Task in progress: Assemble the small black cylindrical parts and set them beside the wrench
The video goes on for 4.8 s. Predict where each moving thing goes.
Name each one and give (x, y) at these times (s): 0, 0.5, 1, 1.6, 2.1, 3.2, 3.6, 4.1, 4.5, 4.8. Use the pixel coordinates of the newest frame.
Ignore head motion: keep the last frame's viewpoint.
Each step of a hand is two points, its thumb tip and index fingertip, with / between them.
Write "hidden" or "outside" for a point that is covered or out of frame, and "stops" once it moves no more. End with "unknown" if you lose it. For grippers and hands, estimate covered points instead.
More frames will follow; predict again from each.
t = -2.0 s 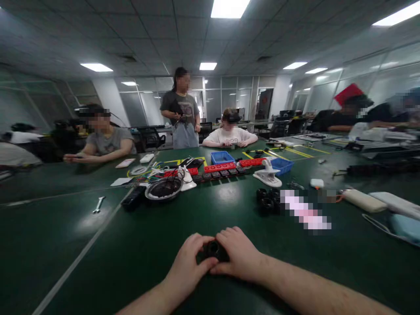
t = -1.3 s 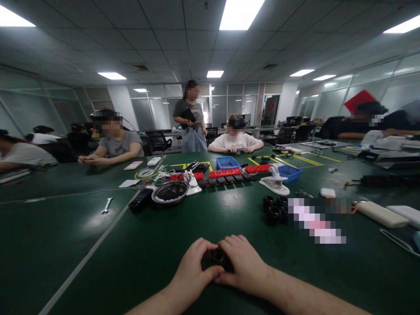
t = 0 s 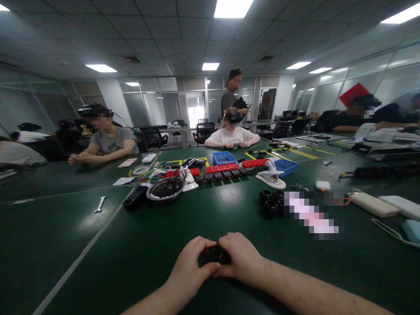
left hand: (217, 264)/(218, 252) (218, 265)/(221, 249) (217, 264)/(221, 246) (217, 268)/(219, 251) (218, 270)/(220, 250) (220, 272)/(219, 253) (220, 273)/(218, 258) (221, 270)/(223, 254) (218, 266)/(218, 251) (218, 265)/(222, 249)
right hand: (214, 279)/(221, 255) (224, 275)/(220, 257) (215, 284)/(215, 253) (212, 283)/(219, 256) (220, 280)/(222, 258) (221, 285)/(216, 258) (215, 285)/(221, 261) (226, 276)/(224, 263) (212, 282)/(220, 255) (224, 275)/(220, 261)

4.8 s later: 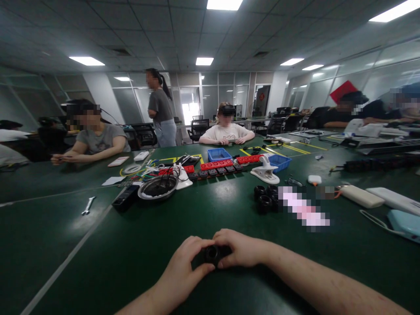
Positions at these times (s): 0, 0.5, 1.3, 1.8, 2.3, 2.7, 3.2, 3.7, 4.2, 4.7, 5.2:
small black cylindrical pipe fitting: (212, 253) (211, 255) (210, 255) (211, 255) (206, 263) (204, 259) (205, 263) (204, 264) (204, 263) (207, 261) (203, 257)
left hand: (211, 264)/(216, 247) (212, 266)/(214, 249) (213, 268)/(212, 250) (216, 272)/(216, 252) (207, 280)/(213, 257) (206, 276)/(208, 252) (204, 276)/(212, 252) (204, 277)/(209, 256) (207, 281)/(207, 261) (205, 272)/(209, 253) (208, 268)/(200, 256)
right hand: (218, 274)/(214, 259) (209, 288)/(211, 253) (210, 289)/(207, 253) (217, 280)/(213, 263) (211, 287)/(206, 259) (205, 282)/(213, 261) (211, 281)/(209, 265) (200, 289)/(204, 256) (205, 288)/(211, 266) (212, 283)/(205, 261) (200, 277)/(211, 256)

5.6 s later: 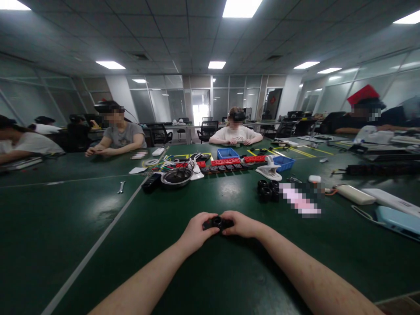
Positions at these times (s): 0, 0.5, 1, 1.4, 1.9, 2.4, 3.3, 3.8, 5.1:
right hand: (224, 235)/(220, 228) (218, 244)/(218, 223) (215, 238)/(222, 227) (219, 244)/(218, 221) (221, 238)/(223, 228) (220, 239)/(215, 216) (223, 235)/(219, 226) (216, 240)/(217, 220) (214, 234)/(220, 222)

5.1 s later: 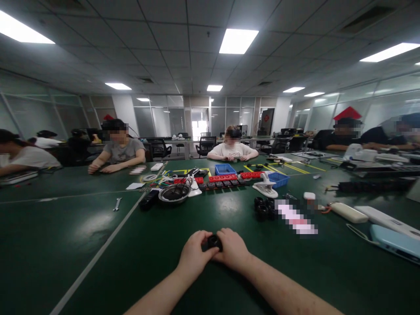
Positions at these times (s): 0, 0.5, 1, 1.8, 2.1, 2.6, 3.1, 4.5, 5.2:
right hand: (210, 256)/(217, 243) (215, 265)/(219, 249) (220, 263)/(217, 250) (216, 265)/(219, 248) (216, 263)/(215, 245) (214, 253)/(219, 246) (221, 261)/(221, 250) (222, 264)/(221, 255) (222, 263)/(217, 252)

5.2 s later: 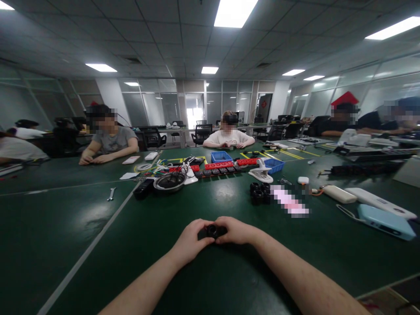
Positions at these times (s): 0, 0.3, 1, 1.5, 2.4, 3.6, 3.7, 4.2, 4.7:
left hand: (213, 239)/(216, 227) (212, 236)/(211, 227) (210, 236)/(213, 222) (209, 236)/(214, 222) (210, 237)/(211, 226) (208, 234)/(206, 213) (209, 235)/(209, 221) (209, 230)/(207, 224) (211, 233)/(213, 222)
right hand: (218, 244)/(214, 234) (207, 241)/(215, 231) (208, 244)/(216, 234) (215, 242)/(216, 233) (209, 244)/(215, 231) (212, 243)/(209, 220) (214, 242)/(210, 228) (206, 241)/(215, 229) (214, 238)/(216, 230)

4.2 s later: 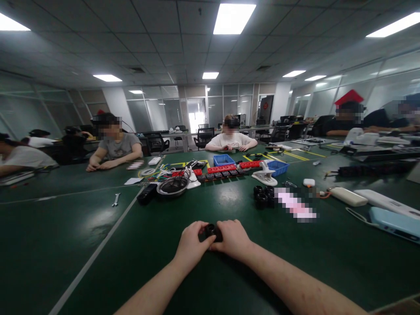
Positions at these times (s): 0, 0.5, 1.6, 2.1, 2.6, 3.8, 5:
right hand: (209, 248)/(219, 235) (217, 245)/(219, 236) (212, 246)/(219, 233) (218, 253)/(221, 240) (217, 253)/(215, 228) (213, 246)/(220, 236) (221, 248)/(218, 238)

